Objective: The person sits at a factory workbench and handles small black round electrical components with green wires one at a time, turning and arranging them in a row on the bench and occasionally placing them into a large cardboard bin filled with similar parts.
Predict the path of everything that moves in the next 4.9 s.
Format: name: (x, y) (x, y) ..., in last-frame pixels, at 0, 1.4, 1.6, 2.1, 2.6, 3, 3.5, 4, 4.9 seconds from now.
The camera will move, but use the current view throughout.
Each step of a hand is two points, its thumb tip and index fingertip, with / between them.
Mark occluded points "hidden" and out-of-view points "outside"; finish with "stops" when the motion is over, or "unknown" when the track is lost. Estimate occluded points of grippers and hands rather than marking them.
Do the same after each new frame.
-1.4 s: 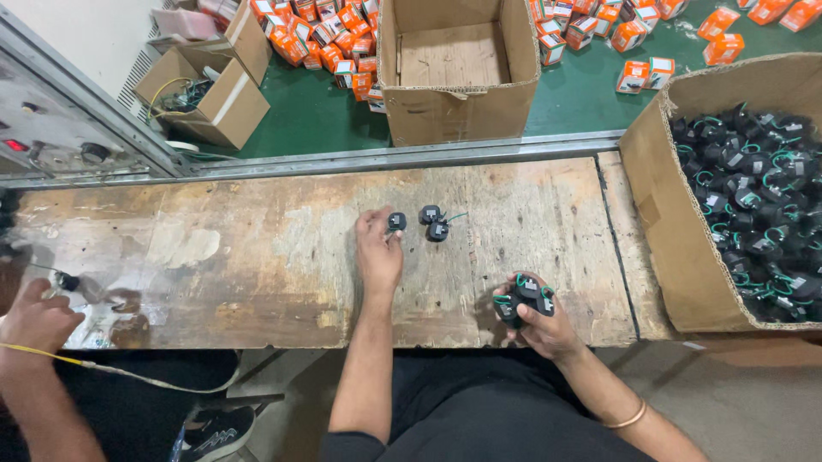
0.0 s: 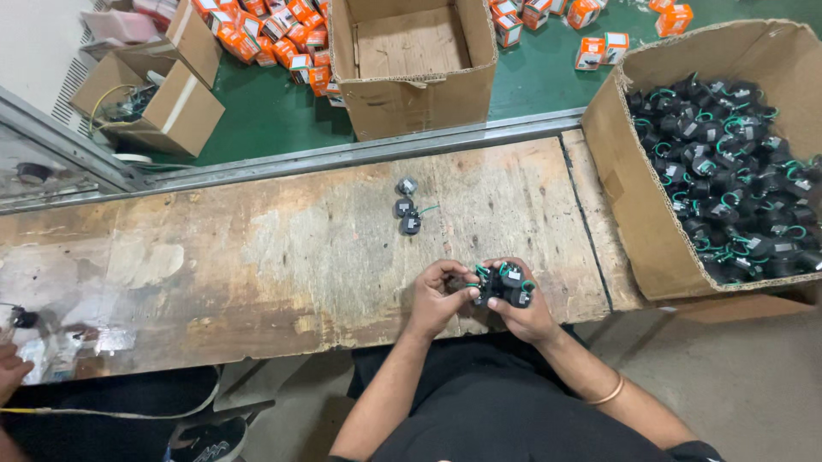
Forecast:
black round component with green wire: (410, 225) (410, 225) (410, 225) (414, 249) (442, 265) (467, 288) (468, 295) (466, 294) hidden
black round component with green wire: (405, 208) (405, 208) (405, 208) (405, 208) (405, 208) (405, 208) (405, 208) (455, 278) (452, 300)
left hand: (475, 293)/(468, 273) (421, 263)/(405, 246) (413, 259)/(389, 241) (415, 250)/(401, 231) (426, 266)/(425, 255) (444, 290)/(440, 281) (405, 233)/(385, 213) (431, 267)/(428, 260) (440, 294)/(431, 288)
right hand: (486, 301)/(494, 262) (645, 135)/(644, 123) (566, 249)/(553, 231) (445, 308)/(436, 294) (445, 300)/(452, 254) (444, 298)/(444, 281) (437, 304)/(439, 287) (442, 303)/(448, 268) (435, 312)/(435, 292)

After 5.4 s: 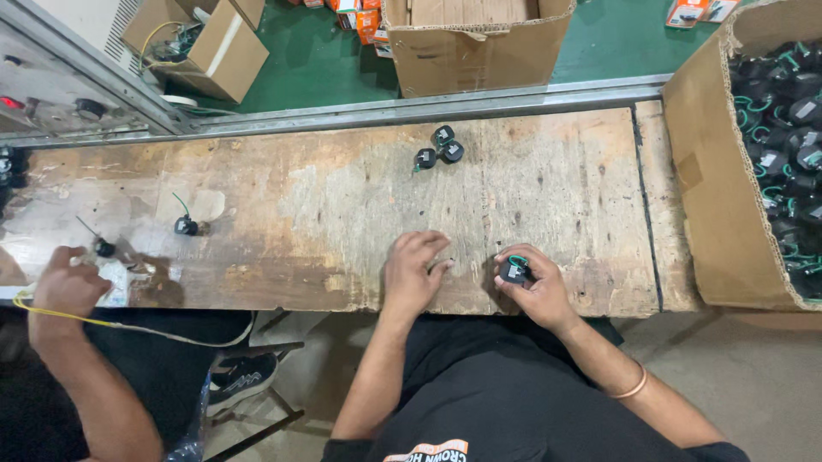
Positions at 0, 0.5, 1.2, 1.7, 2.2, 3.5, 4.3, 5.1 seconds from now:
black round component with green wire: (515, 271) (501, 277) (490, 282) (485, 288) (475, 291) hidden hidden hidden
black round component with green wire: (425, 158) (425, 158) (425, 158) (425, 158) (425, 158) (414, 309) (419, 290) (431, 305)
black round component with green wire: hidden (401, 180) (401, 180) (401, 180) (401, 180) (401, 180) (401, 180) (409, 214)
left hand: (446, 266)/(442, 246) (442, 257)/(434, 240) (407, 225)/(405, 216) (361, 271)/(361, 271) (296, 408)/(292, 400) (443, 280)/(453, 274) (407, 207)/(387, 178) (405, 218)/(414, 203)
right hand: (500, 280)/(501, 262) (490, 287)/(492, 268) (483, 290)/(485, 272) (477, 292)/(476, 276) (472, 293)/(489, 255) (458, 302)/(462, 274) (456, 298)/(461, 271) (458, 300)/(472, 289)

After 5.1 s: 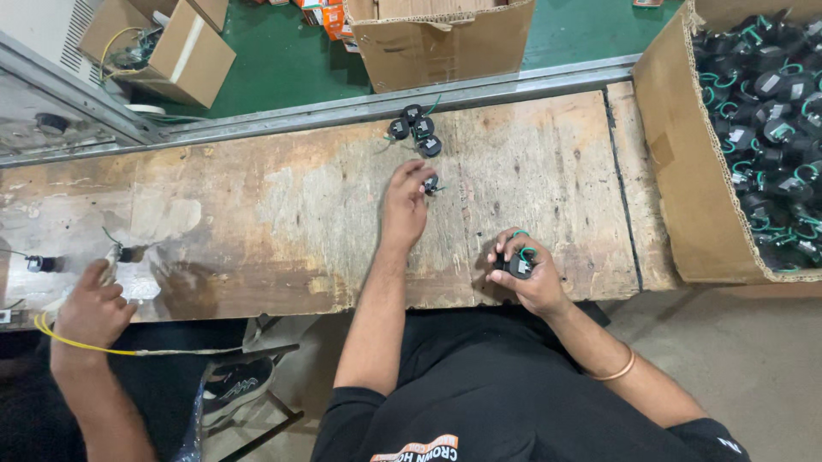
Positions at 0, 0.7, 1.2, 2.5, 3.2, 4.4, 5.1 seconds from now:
black round component with green wire: (429, 184) (502, 278) (497, 277) (503, 244) (504, 243) (500, 256) (489, 265)
black round component with green wire: hidden hidden (402, 153) (426, 176) (484, 264) (479, 274) (466, 279)
left hand: (423, 190)/(433, 171) (495, 269)/(491, 256) (476, 271)/(470, 264) (436, 198)/(425, 164) (477, 253)/(488, 245) (475, 270)/(472, 264) (461, 271)/(472, 259)
right hand: (491, 278)/(508, 263) (479, 291)/(485, 254) (479, 290)/(479, 262) (508, 260)/(503, 229) (504, 259)/(495, 225) (501, 270)/(497, 247) (486, 282)/(477, 251)

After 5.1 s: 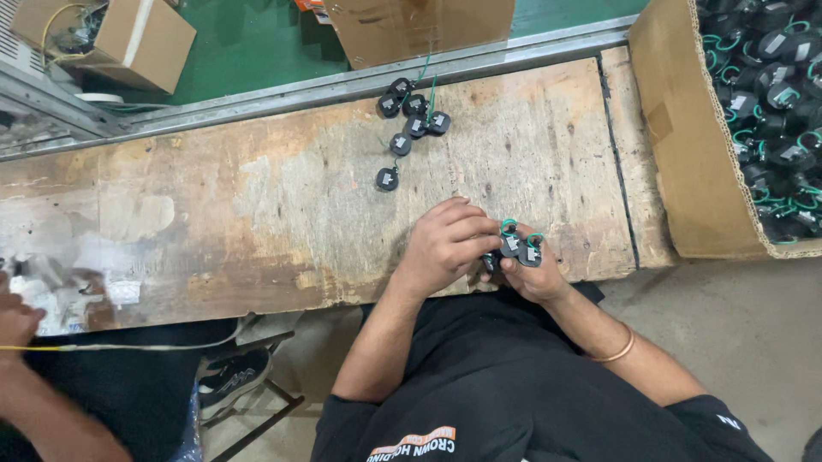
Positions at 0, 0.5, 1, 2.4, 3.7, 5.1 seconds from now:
black round component with green wire: (510, 244) (503, 245) (491, 247) hidden hidden hidden
black round component with green wire: (491, 262) (486, 263) (472, 264) hidden hidden hidden
black round component with green wire: (387, 180) (387, 180) (387, 180) (387, 180) (462, 247) (475, 243)
black round component with green wire: (399, 145) (399, 145) (399, 145) (399, 145) (399, 145) (428, 238)
left hand: (482, 253)/(494, 240) (486, 271)/(490, 242) (466, 251)/(472, 242) (412, 258)/(403, 241) (447, 256)/(440, 248) (421, 223)/(417, 217)
right hand: (505, 262)/(493, 229) (499, 263)/(493, 232) (485, 266)/(480, 241) (719, 193)/(736, 176) (455, 266)/(448, 245) (464, 261)/(462, 221)

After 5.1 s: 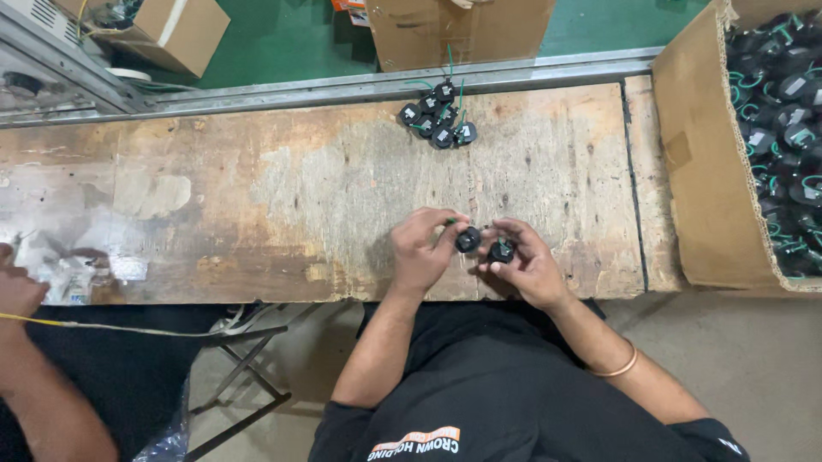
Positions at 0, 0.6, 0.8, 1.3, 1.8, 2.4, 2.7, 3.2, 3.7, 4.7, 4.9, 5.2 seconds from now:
black round component with green wire: (467, 239) (440, 229) (440, 230) (442, 233) (444, 236) (494, 261) (482, 279) (493, 267) (504, 259) hidden hidden hidden
black round component with green wire: (411, 114) (411, 114) (411, 114) (411, 114) (411, 114) (411, 114) (411, 114) (411, 114) (401, 190) (496, 280) stops
black round component with green wire: (442, 137) (442, 137) (442, 137) (442, 137) (442, 137) (442, 137) (442, 137) (442, 137) (442, 137) (442, 137) (441, 148) (461, 194)
left hand: (461, 223)/(458, 216) (433, 212)/(421, 195) (431, 215)/(413, 192) (450, 232)/(448, 226) (441, 221)/(442, 212) (483, 268)/(480, 258) (484, 268)/(470, 267) (412, 148)/(409, 128) (387, 177)/(393, 166) (481, 251)/(475, 243) (456, 165)/(440, 135) (426, 190)/(429, 181)
right hand: (494, 267)/(495, 226) (513, 266)/(516, 224) (514, 263)/(517, 220) (508, 269)/(515, 222) (499, 271)/(491, 252) (477, 274)/(478, 254) (474, 291)/(475, 261) (477, 287)/(483, 248) (488, 274)/(491, 250) (468, 291)/(482, 265) (465, 293)/(483, 280) (468, 294)/(485, 279)

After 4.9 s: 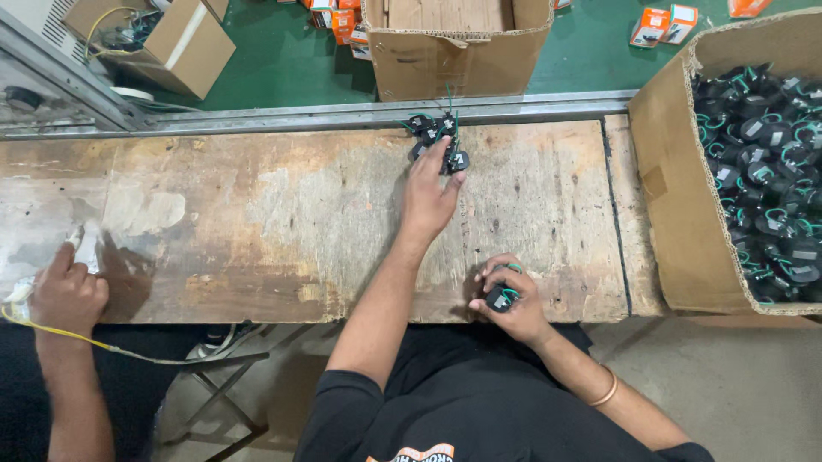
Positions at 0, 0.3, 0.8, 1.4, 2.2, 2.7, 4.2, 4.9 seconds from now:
black round component with green wire: (501, 298) (503, 299) (513, 295) (500, 307) (499, 310) (501, 312) (493, 316) (494, 314)
black round component with green wire: (444, 164) (463, 210) (494, 286) (481, 295) (480, 297) (484, 302) (472, 308) (473, 306)
left hand: (464, 176)/(450, 147) (433, 201)/(436, 192) (507, 267)/(511, 259) (475, 289)/(460, 287) (193, 436)/(218, 451) outside (69, 267)/(76, 265) (78, 292)/(84, 293)
right hand: (472, 305)/(489, 292) (474, 306)/(491, 291) (481, 297)/(490, 277) (474, 308)/(474, 282) (469, 312)/(467, 290) (471, 320)/(467, 297) (467, 320)/(461, 299) (464, 317)/(460, 297)

